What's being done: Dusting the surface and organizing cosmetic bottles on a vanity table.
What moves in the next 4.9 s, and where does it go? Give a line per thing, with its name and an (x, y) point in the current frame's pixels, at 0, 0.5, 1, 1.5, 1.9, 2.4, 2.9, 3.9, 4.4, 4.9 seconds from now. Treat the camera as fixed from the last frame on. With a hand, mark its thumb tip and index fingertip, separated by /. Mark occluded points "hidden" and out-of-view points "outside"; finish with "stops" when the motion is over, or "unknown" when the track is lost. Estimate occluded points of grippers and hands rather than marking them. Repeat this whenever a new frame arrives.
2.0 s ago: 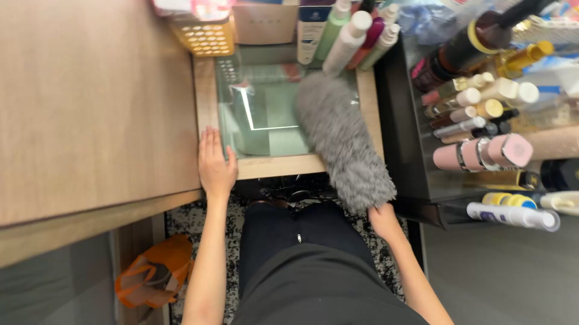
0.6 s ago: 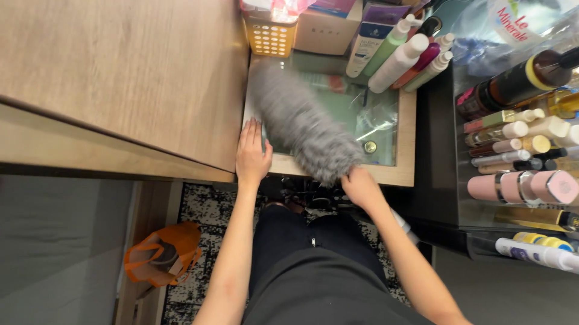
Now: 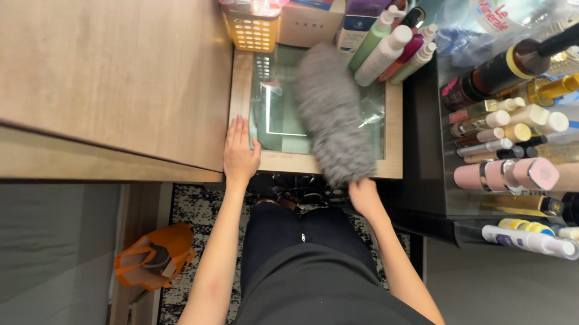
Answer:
gray fluffy duster: (337, 122) (297, 118) (298, 122) (328, 128) (302, 104) (319, 154) (302, 104) (336, 165) (321, 106) (286, 115)
right hand: (351, 182)/(352, 192) (333, 165)/(337, 173) (327, 168)/(332, 177) (361, 182)/(364, 190) (326, 149)/(331, 157) (360, 193)/(358, 192) (322, 160)/(327, 169) (373, 208)/(374, 217) (345, 157)/(346, 163) (323, 156)/(328, 160)

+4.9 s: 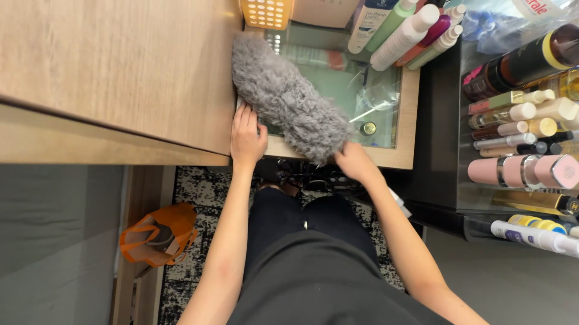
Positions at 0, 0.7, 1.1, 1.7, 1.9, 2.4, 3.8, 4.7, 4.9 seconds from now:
gray fluffy duster: (294, 104) (305, 110) (336, 92) (296, 116) (320, 92) (299, 105) (312, 88) (389, 141) (358, 147)
right hand: (330, 149)/(335, 153) (344, 156)/(349, 164) (346, 151)/(348, 164) (334, 152)/(338, 157) (337, 143)/(338, 149) (336, 154)/(339, 159) (335, 137)/(338, 146) (395, 208)/(390, 212) (387, 203)/(384, 207)

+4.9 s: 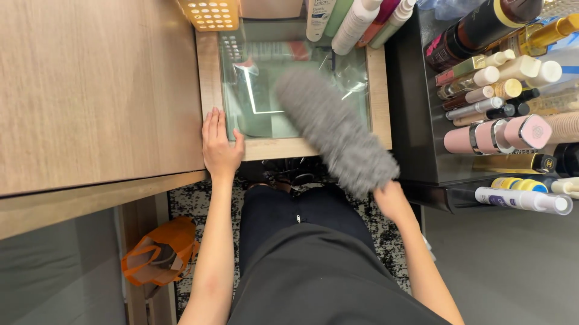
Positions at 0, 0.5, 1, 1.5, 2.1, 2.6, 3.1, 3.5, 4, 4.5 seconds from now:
gray fluffy duster: (338, 137) (267, 114) (302, 101) (356, 135) (267, 112) (274, 108) (292, 90) (292, 103) (305, 104) (347, 151)
right hand: (374, 189)/(373, 194) (311, 151)/(320, 157) (328, 157)/(331, 165) (388, 195)/(394, 207) (318, 145)/(326, 151) (317, 150)/(323, 158) (327, 137)/(331, 149) (322, 150)/(327, 159) (340, 156)/(346, 166) (381, 201)/(382, 214)

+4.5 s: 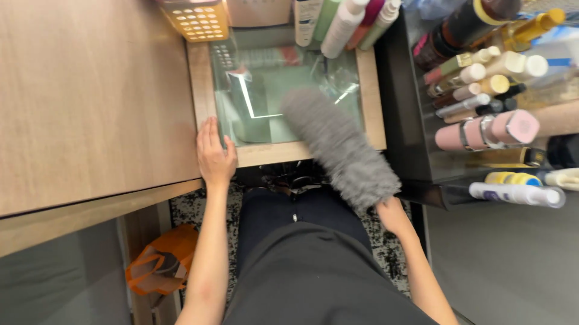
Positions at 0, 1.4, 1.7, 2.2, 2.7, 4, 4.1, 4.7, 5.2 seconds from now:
gray fluffy duster: (344, 153) (282, 134) (305, 114) (291, 122) (268, 122) (261, 128) (275, 105) (267, 111) (266, 116)
dark brown spray bottle: (464, 27) (464, 27) (464, 27) (464, 27) (464, 27) (464, 27) (464, 27) (464, 27) (482, 31)
left hand: (227, 137)/(215, 118) (197, 134)/(191, 112) (204, 128)/(197, 111) (227, 138)/(213, 123) (232, 140)/(220, 127) (221, 139)/(203, 124) (220, 133)/(199, 116) (301, 120)/(308, 104) (456, 65)/(459, 18)
right hand: (379, 203)/(381, 215) (313, 174)/(318, 180) (329, 170)/(331, 173) (335, 167)/(343, 173) (313, 159)/(321, 161) (306, 161)/(309, 162) (320, 147)/(325, 152) (354, 126)/(357, 115) outside

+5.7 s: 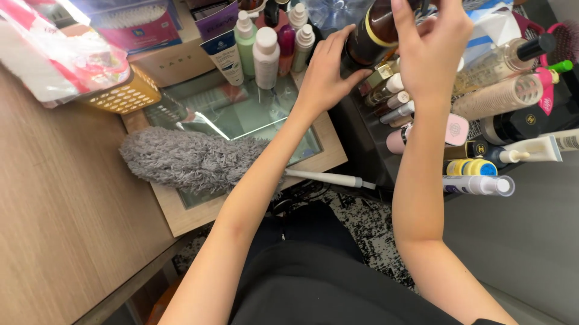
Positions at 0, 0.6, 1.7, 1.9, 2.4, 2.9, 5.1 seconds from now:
dark brown spray bottle: (375, 32) (222, 87) (179, 70) (179, 70) (189, 66) (180, 74) (180, 70)
white and navy lotion tube: (224, 56) (224, 56) (224, 56) (224, 56) (224, 56) (217, 58) (213, 63)
left hand: (369, 70)/(353, 25) (237, 113)/(204, 76) (203, 89)/(171, 69) (203, 90)/(170, 67) (203, 93)/(173, 71) (195, 100)/(164, 81) (193, 96)/(164, 77)
right hand: outside (214, 88)/(217, 61) (161, 50)/(169, 43) (168, 52)/(171, 40) (218, 63)/(200, 46) (206, 53)/(186, 37) (209, 50)/(220, 55)

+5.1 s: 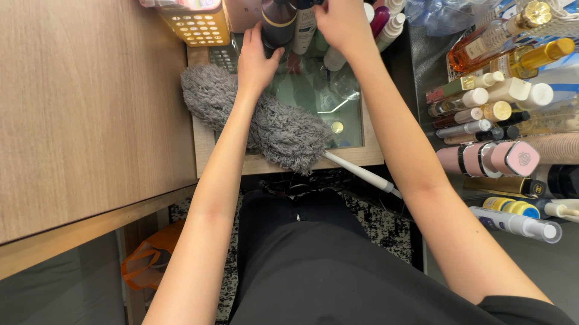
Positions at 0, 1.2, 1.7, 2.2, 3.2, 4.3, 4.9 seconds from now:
amber bottle with ornate gold cap: (489, 42) hidden hidden (481, 38) (291, 63) (290, 56) (290, 57)
yellow oil bottle with gold cap: (525, 60) hidden (505, 81) (555, 56) (316, 59) (316, 37) (315, 37)

